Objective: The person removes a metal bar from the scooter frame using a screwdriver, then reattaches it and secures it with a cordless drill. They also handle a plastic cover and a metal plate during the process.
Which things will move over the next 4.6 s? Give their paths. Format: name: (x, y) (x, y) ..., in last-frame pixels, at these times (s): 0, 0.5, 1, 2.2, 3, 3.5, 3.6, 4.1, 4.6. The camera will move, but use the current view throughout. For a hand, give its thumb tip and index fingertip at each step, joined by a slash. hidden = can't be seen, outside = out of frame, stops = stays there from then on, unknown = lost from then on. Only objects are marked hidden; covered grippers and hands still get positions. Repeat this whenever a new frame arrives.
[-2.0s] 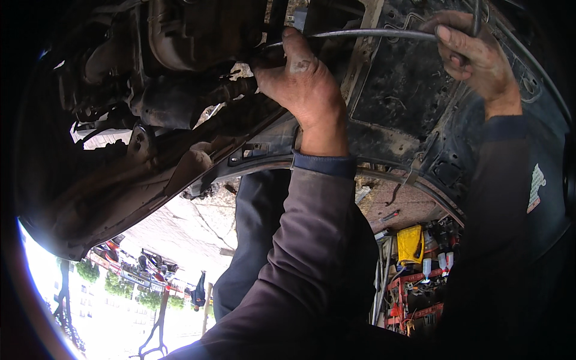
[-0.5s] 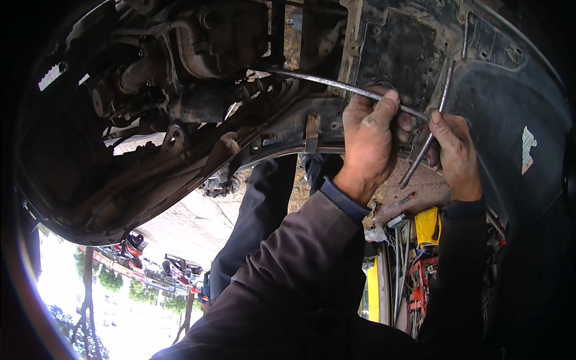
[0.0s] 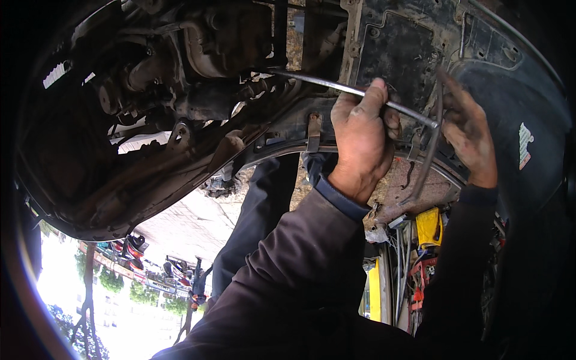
metal T-handle socket wrench: (362, 93) (367, 97) (364, 108) (352, 100) stops
left hand: (379, 82)/(379, 92) (352, 77)/(359, 82) (382, 126)/(378, 110) (381, 111)/(369, 104) (358, 104)/(349, 96) (390, 119)/(380, 113) (385, 119)/(376, 114) (368, 109)/(358, 103) (350, 107)/(343, 98)
right hand: (442, 126)/(437, 87) (437, 131)/(440, 88) (410, 149)/(415, 177) (435, 143)/(417, 143) (414, 149)/(409, 144) (423, 128)/(414, 114) (422, 136)/(417, 124) (428, 147)/(421, 144) (439, 134)/(433, 117)

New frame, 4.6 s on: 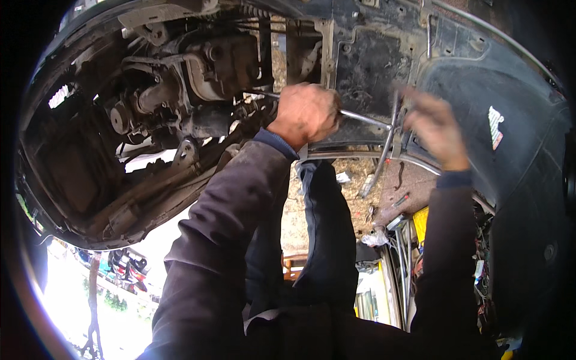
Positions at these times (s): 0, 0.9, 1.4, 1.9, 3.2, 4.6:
metal T-handle socket wrench: (331, 110) (330, 103) (325, 104) (329, 105) (319, 100) (357, 240)
left hand: (332, 117)/(326, 110) (323, 109)/(316, 102) (372, 157)/(383, 98) (386, 151)/(389, 101) (372, 168)/(360, 113) (213, 265)/(205, 253)
right hand: (411, 129)/(404, 116) (381, 130)/(375, 102) (367, 130)/(371, 117) (368, 129)/(376, 120) (384, 117)/(382, 107) (360, 255)/(361, 255)

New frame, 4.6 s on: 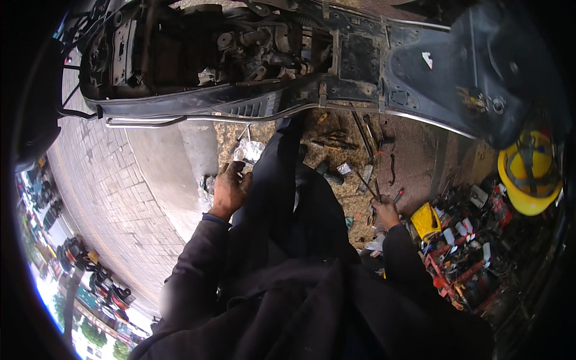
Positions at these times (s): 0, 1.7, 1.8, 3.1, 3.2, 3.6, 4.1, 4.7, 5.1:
metal T-handle socket wrench: (367, 185) (235, 191) (233, 190) hidden hidden hidden hidden hidden hidden
left hand: (248, 175)/(242, 165) (112, 150)/(112, 140) (110, 152)/(110, 142) (58, 103)/(59, 98) (59, 94)/(61, 88) (68, 62)/(72, 55) (80, 28)/(85, 22) unknown
right hand: (373, 199)/(373, 202) (228, 213)/(233, 215) (226, 214)/(231, 215) (122, 138)/(125, 139) (120, 137)/(123, 138) (109, 149)/(112, 151) (83, 105)/(86, 107) (87, 55)/(89, 58) (95, 55)/(95, 65)

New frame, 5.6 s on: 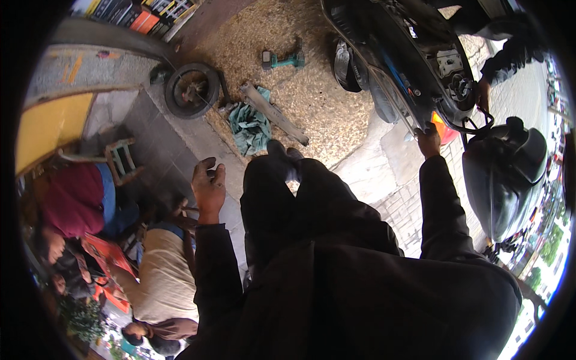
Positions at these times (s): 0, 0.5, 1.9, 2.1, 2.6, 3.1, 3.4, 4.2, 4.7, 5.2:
long dusty plastic side trim panel: (274, 115) (274, 115) (278, 111) (279, 111) (278, 90) (292, 66) (290, 55) (300, 64) (294, 65) (290, 63)
left hand: (220, 166)/(212, 159) (227, 84)/(223, 80) (267, 98)/(264, 97) (272, 83)/(270, 84) (291, 47)/(291, 48) (301, 33)/(301, 33) (299, 27)/(299, 26) (295, 34)/(296, 35) stops
right hand: (416, 129)/(425, 122) (340, 126)/(345, 125) (312, 131)/(312, 127) (321, 138)/(322, 135) (324, 113)/(322, 113) (347, 88)/(343, 91) (344, 85)/(344, 82) (345, 90)/(344, 87) (336, 86)/(339, 85) (338, 87)/(337, 86)

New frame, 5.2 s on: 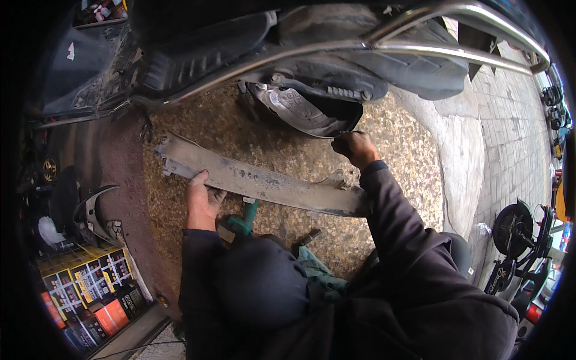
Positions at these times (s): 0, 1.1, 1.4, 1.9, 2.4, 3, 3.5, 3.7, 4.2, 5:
long dusty plastic side trim panel: (261, 183) (310, 151) (369, 129) (450, 72) (416, 95) (383, 41) (397, 38) (405, 33) (398, 27) (375, 35)
black pan holding a silver metal cover: (304, 110) (309, 112) (328, 111) stops
left hand: (202, 170)/(207, 167) (224, 148)/(231, 144) (255, 120)/(269, 117) (335, 92)/(332, 92) (275, 93)/(267, 98) (251, 63)/(224, 67) (236, 62)/(220, 61) (230, 63)/(223, 60) (229, 62)/(218, 55) (253, 56)/(231, 53)
right hand: (338, 137)/(335, 138) (363, 128)/(341, 123) (391, 150)/(372, 113) (480, 79)/(468, 60) (472, 88)/(461, 72) (483, 40)/(474, 19) (486, 44)/(477, 24) (486, 44)/(477, 25) (479, 38)/(468, 17) (460, 40)/(451, 35)

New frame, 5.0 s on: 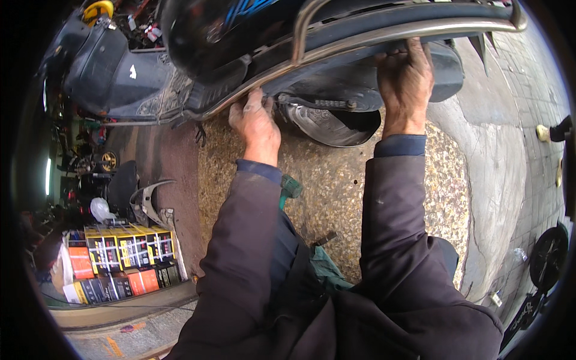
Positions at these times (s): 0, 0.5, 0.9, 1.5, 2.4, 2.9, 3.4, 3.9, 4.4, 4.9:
long dusty plastic side trim panel: (337, 56) (317, 68) (284, 61) (322, 51) (339, 48) (338, 33) (340, 53) (322, 63) (308, 76) (303, 81)
left hand: (257, 88)/(244, 86) (254, 87)/(246, 87) (244, 86)/(242, 79) (237, 84)/(240, 78) (243, 89)/(236, 81) (237, 93)/(233, 85) (244, 92)/(235, 90) (255, 96)/(257, 97) (251, 97)/(256, 88) (259, 97)/(257, 91)
right hand: (420, 33)/(414, 31) (417, 24)/(404, 8) unknown

